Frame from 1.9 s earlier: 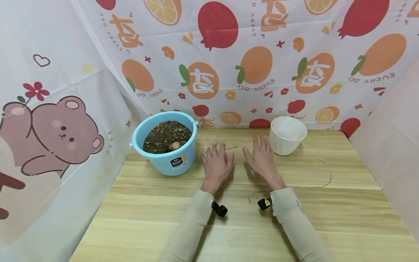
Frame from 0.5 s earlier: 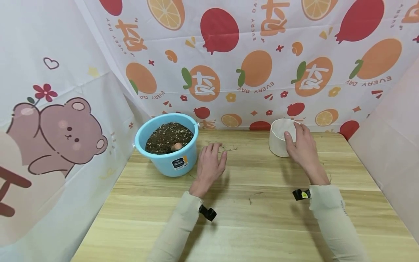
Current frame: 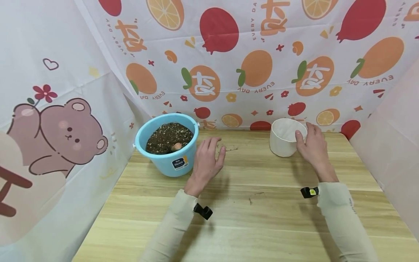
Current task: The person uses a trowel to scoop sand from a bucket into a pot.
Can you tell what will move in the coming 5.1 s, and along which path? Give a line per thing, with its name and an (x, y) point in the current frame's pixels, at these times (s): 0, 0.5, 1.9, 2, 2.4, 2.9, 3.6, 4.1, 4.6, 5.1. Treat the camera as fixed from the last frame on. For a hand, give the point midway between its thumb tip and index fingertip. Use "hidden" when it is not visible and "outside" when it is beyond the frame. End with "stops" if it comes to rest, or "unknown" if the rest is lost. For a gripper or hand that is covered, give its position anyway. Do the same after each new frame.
green trowel with wooden handle: (177, 146) (177, 146) (177, 146) (177, 146) (177, 146) (177, 146) (177, 146) (173, 145) (168, 141) (167, 138)
left hand: (212, 143) (206, 138) (183, 129) (182, 129) (177, 132) (174, 137) (168, 140) (168, 137) (157, 133) (160, 133)
right hand: (293, 126) (297, 129) (293, 137) stops

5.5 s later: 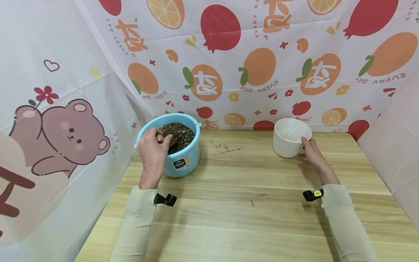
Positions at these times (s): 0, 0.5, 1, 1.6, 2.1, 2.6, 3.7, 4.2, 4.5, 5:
green trowel with wooden handle: (166, 140) (165, 142) (164, 142) (163, 147) stops
white plastic flower pot: (292, 137) (292, 137) (292, 137) (289, 138) (287, 140) (287, 140) (287, 140) (287, 140) (287, 140) (281, 145)
left hand: (155, 135) (149, 139) (153, 145) (150, 146) stops
right hand: (295, 136) (295, 136) (295, 136) (294, 137) (293, 138) (291, 138) (292, 138) (292, 138) (291, 136) (284, 137)

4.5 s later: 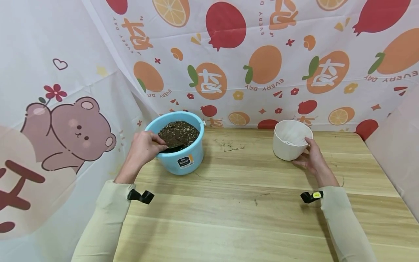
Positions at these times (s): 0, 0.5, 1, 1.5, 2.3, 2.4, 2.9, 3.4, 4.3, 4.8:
green trowel with wooden handle: (168, 146) (168, 144) (167, 142) (168, 140) (171, 136) (171, 136) (175, 134) (184, 131) (204, 129) (220, 129)
white plastic flower pot: (292, 140) (286, 144) (284, 145) (281, 147) (278, 149) stops
left hand: (154, 146) (153, 145) (153, 144) (153, 142) (155, 139) (156, 139) (160, 137) (169, 134) (191, 133) (207, 133)
right hand: (297, 136) (289, 136) (287, 139) (284, 140) (282, 142) stops

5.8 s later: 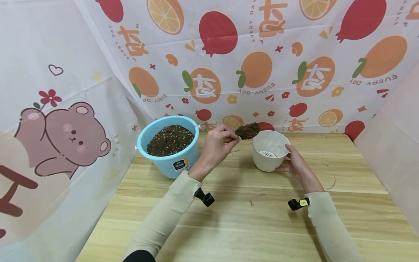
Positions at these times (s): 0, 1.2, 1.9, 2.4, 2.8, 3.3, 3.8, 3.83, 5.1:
green trowel with wooden handle: (241, 135) (259, 140) (261, 142) (261, 142) (261, 143) (262, 143) (263, 144) (263, 144) (262, 147)
left hand: (228, 140) (246, 144) (250, 145) stops

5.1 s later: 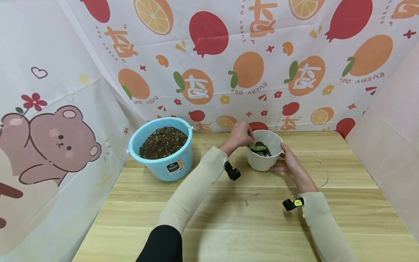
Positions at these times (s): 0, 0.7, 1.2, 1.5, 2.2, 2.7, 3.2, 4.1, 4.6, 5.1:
green trowel with wooden handle: (256, 147) (255, 145) (255, 143) (256, 142) (258, 138) (257, 135) (253, 132) (233, 129) (219, 127) (200, 128)
left hand: (244, 143) (244, 141) (244, 138) (244, 138) (245, 136) (244, 134) (239, 134) (219, 132) (205, 131) (186, 132)

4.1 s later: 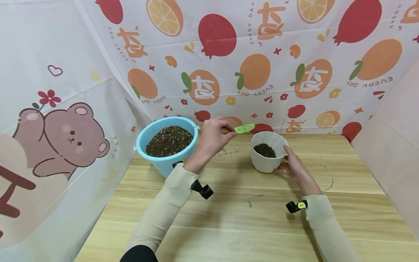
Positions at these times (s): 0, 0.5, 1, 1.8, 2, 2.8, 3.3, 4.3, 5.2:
green trowel with wooden handle: (239, 130) (226, 127) (207, 127) (184, 127) (177, 128) (167, 139) (169, 145) (173, 147) (174, 146)
left hand: (225, 132) (211, 131) (193, 131) (168, 132) (162, 132) (150, 142) (152, 146) (156, 147) (159, 145)

